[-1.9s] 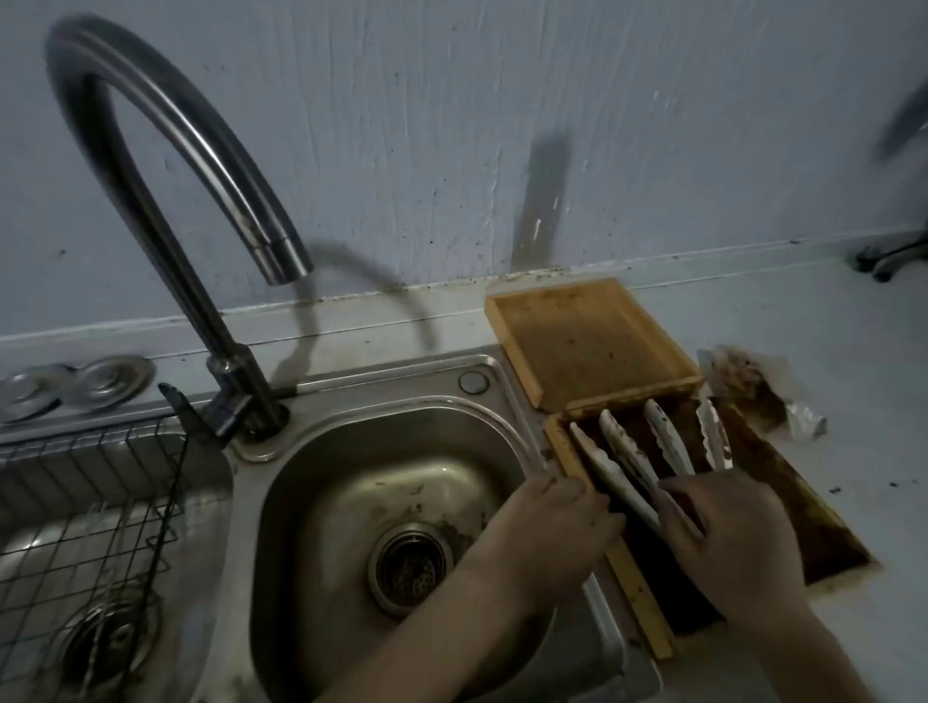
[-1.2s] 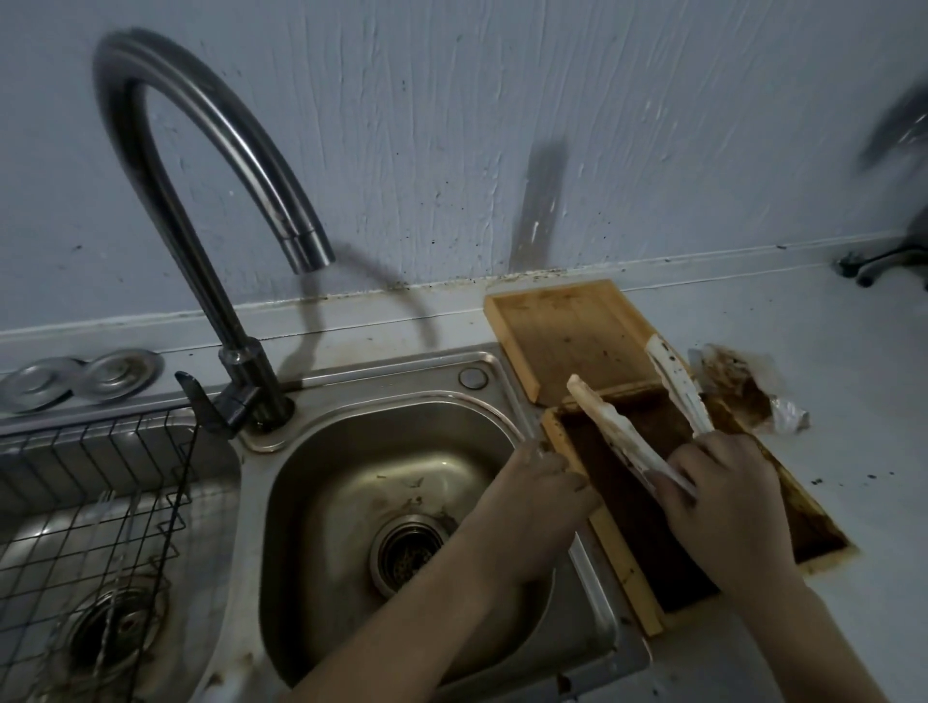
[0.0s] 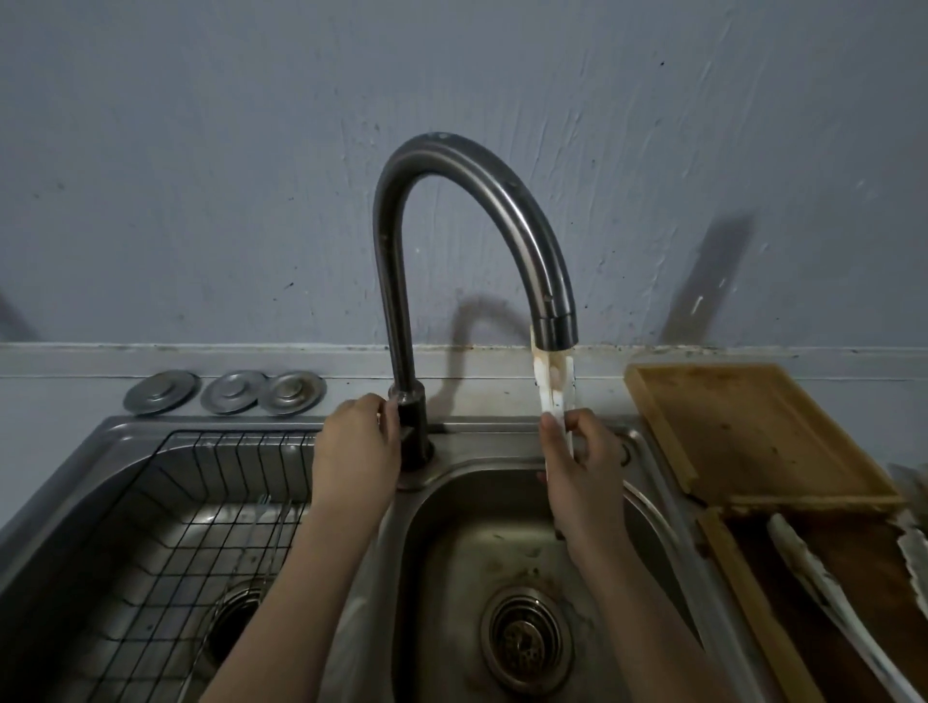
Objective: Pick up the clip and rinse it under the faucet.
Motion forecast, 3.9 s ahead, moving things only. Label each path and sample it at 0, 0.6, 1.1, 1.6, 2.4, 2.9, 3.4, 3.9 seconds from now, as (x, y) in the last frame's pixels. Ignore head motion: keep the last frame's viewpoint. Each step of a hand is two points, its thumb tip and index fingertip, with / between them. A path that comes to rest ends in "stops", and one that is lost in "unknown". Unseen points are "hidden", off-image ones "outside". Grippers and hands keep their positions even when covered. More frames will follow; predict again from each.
white-tipped metal tongs: (558, 420) (544, 424) (545, 428) (532, 438) (508, 479) (508, 482) (520, 461) (539, 472)
metal faucet lever handle: (380, 423) (374, 438) (364, 443) (364, 452) stops
left hand: (391, 395)/(385, 419) (366, 416)/(374, 416) (360, 429)/(371, 431) (488, 480)/(500, 470) (507, 534)/(529, 510) (517, 518)/(531, 497) (528, 483)/(528, 456) (551, 508)/(549, 485)
right hand: (542, 412)/(540, 437) (528, 423)/(529, 444) (526, 426)/(528, 446) (522, 439)/(513, 458) (481, 480)/(469, 494) (489, 491)/(473, 486) (538, 450)/(512, 456) (549, 471)/(547, 442)

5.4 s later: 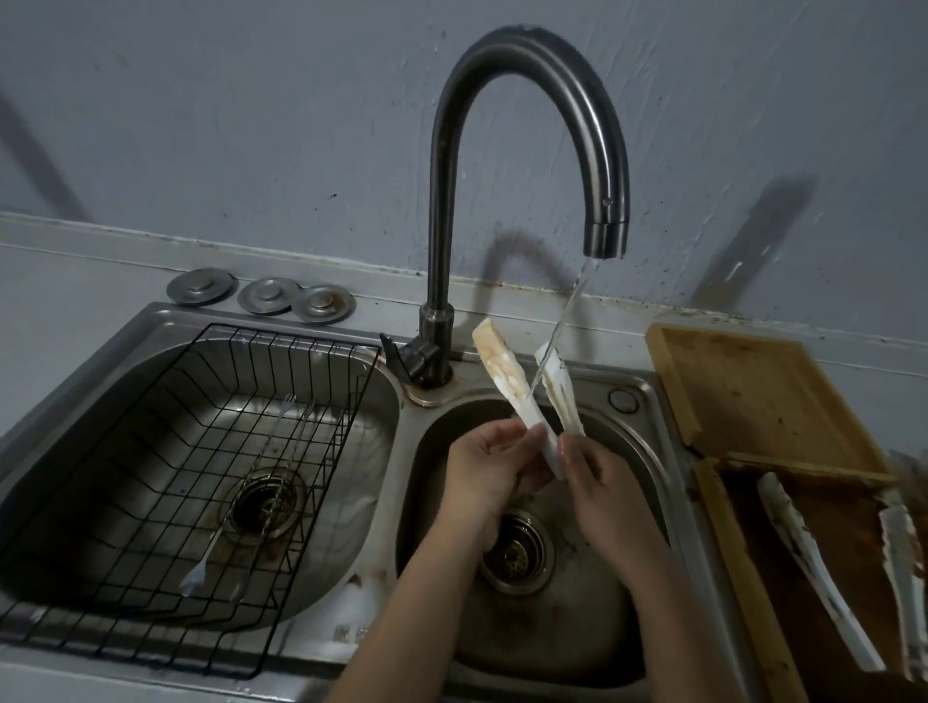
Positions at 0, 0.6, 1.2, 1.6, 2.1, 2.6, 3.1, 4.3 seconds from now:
white-tipped metal tongs: (557, 435) (552, 472) (567, 495) (596, 499) (607, 509) (614, 524) (561, 451) (617, 483)
left hand: (541, 430)/(550, 432) (526, 443)/(525, 455) (477, 436)/(505, 452) (524, 436)/(542, 467) (558, 451)/(546, 489) (530, 444)/(527, 476) (487, 378)/(472, 407) (499, 425)/(526, 445)
right hand: (561, 429)/(536, 442) (540, 486)/(535, 510) (541, 512)/(559, 536) (584, 521)/(586, 540) (603, 522)/(622, 568) (608, 540)/(629, 583) (569, 440)/(588, 511) (611, 497)/(621, 509)

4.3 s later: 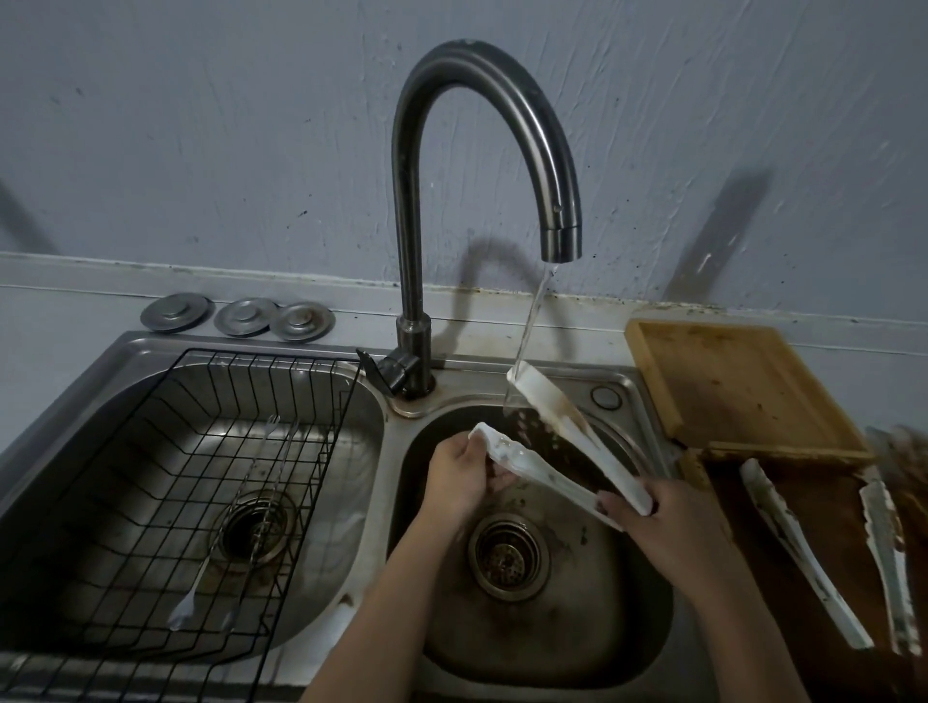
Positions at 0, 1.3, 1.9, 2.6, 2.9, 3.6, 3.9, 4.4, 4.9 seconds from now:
white-tipped metal tongs: (600, 481) (576, 474) (560, 475) (518, 446) (531, 453) (577, 491) (565, 473) (571, 479) (590, 477)
left hand: (482, 431)/(510, 449) (513, 390)/(515, 370) (459, 426)/(457, 406) (479, 422)/(494, 425) (507, 428)/(515, 425) (475, 429)/(500, 444) (506, 435)/(508, 422) (487, 428)/(495, 418) (462, 425)/(479, 429)
right hand: (596, 496)/(606, 506) (572, 463)/(562, 501) (563, 468)/(565, 477) (496, 446)/(514, 452) (513, 457)/(541, 471) (578, 470)/(613, 507) (574, 459)/(593, 488) (546, 473)/(563, 464) (558, 498)/(577, 463)

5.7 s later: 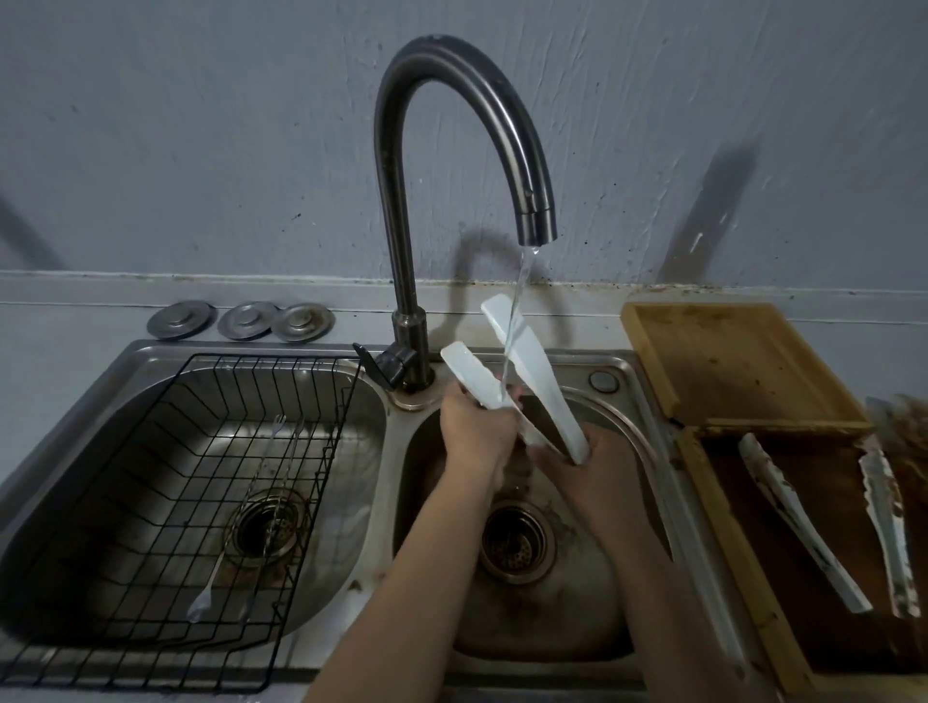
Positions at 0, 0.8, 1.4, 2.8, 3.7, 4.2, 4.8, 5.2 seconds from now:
white-tipped metal tongs: (555, 432) (535, 436) (527, 457) (527, 377) (493, 397) (523, 454) (522, 465) (513, 470)
left hand: (517, 406)/(503, 389) (485, 378)/(500, 386) (452, 355)/(472, 345) (462, 406)/(486, 407) (412, 346)/(427, 350) (506, 354)/(508, 375) (466, 352)/(514, 387) (456, 366)/(474, 367)
right hand: (526, 445)/(546, 453) (515, 444)/(510, 467) (511, 451)/(524, 502) (504, 342)/(518, 365) (522, 364)/(525, 392) (518, 396)/(508, 469) (511, 419)/(502, 474) (518, 432)/(497, 497)

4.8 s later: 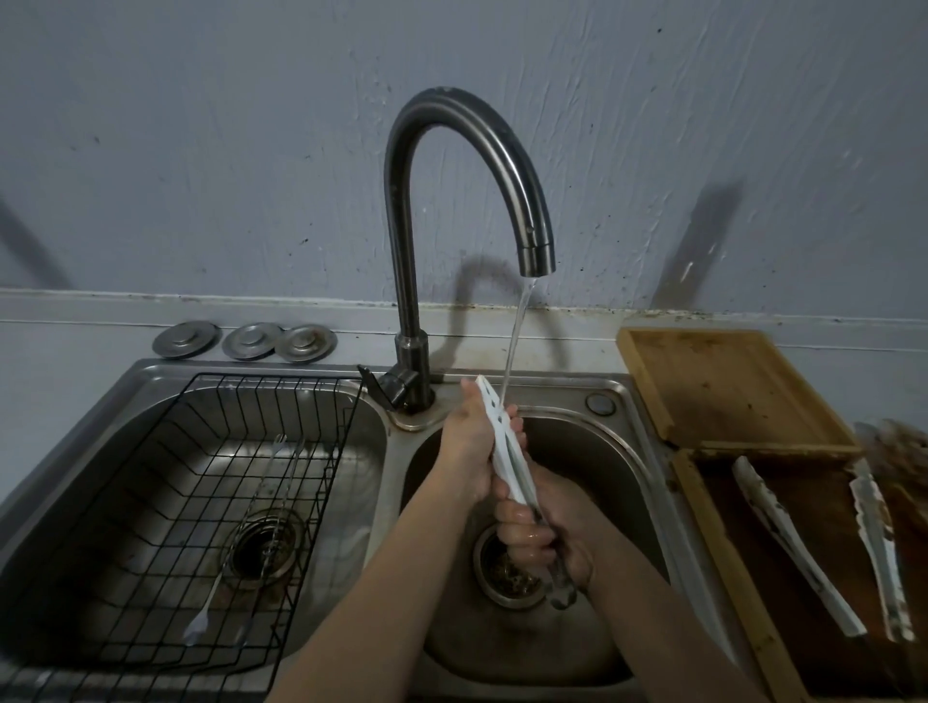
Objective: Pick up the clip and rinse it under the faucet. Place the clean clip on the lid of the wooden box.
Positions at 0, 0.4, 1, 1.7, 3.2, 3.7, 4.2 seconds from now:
white-tipped metal tongs: (522, 486) (513, 490) (512, 462) (512, 459) (722, 388) (722, 407) (722, 407)
white-tipped metal tongs: (867, 609) (867, 609) (867, 609) (867, 609) (867, 609) (867, 609) (854, 584)
metal faucet lever handle: (374, 387) (374, 387) (375, 376) (379, 366) (381, 375) stops
left hand: (468, 374)/(514, 409) (457, 388)/(475, 389) (401, 382)/(377, 373) (395, 387)/(367, 360) (645, 416)/(661, 406) (638, 448)/(675, 410) (671, 526)/(729, 493)
right hand: (511, 440)/(502, 494) (518, 453)/(497, 517) (506, 407)/(477, 462) (486, 445)/(516, 457) (699, 377)/(732, 386) (743, 388)/(761, 373) (805, 555)/(845, 550)

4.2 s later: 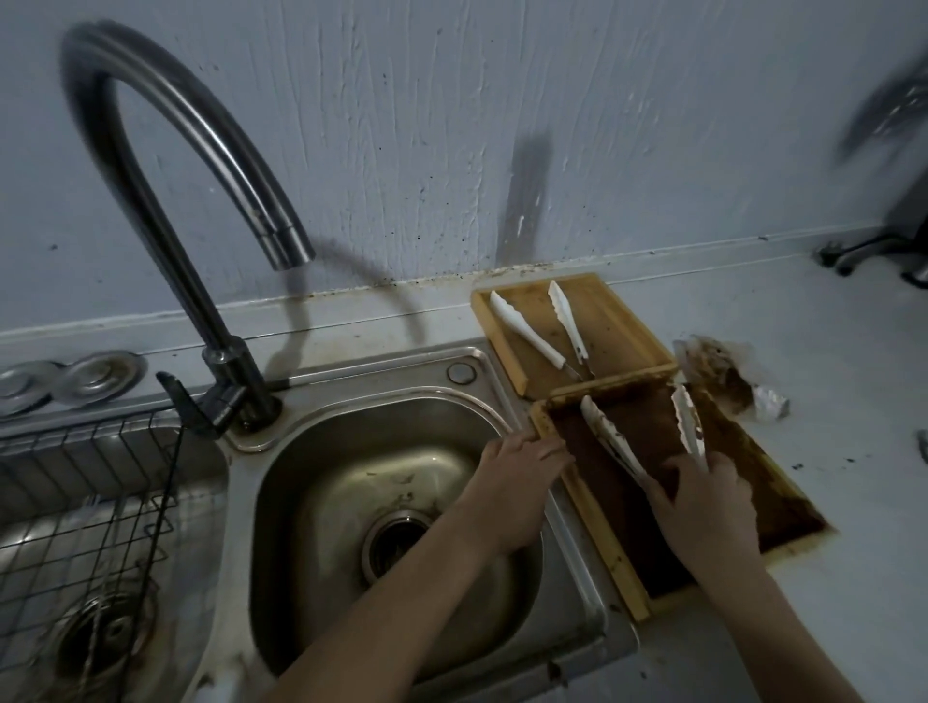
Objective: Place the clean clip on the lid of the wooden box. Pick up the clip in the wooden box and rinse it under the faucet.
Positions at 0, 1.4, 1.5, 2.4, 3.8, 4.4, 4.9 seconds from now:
white-tipped metal tongs: (680, 486) (379, 467) (378, 468) (385, 470) (333, 461) (355, 460) (388, 492)
metal faucet lever handle: (187, 404) (173, 391) (174, 393) (164, 415) (173, 422) stops
left hand: (530, 483)/(575, 438) (171, 367)/(181, 379) (172, 370)/(181, 382) (160, 392)/(176, 403) (315, 457)/(345, 443) (345, 443)/(364, 465) (336, 454)/(365, 475)
right hand: (642, 474)/(670, 459) (352, 426)/(346, 450) (351, 428)/(345, 450) (356, 428)/(346, 452) (314, 472)/(305, 460) (342, 432)/(336, 461) (367, 478)/(382, 511)

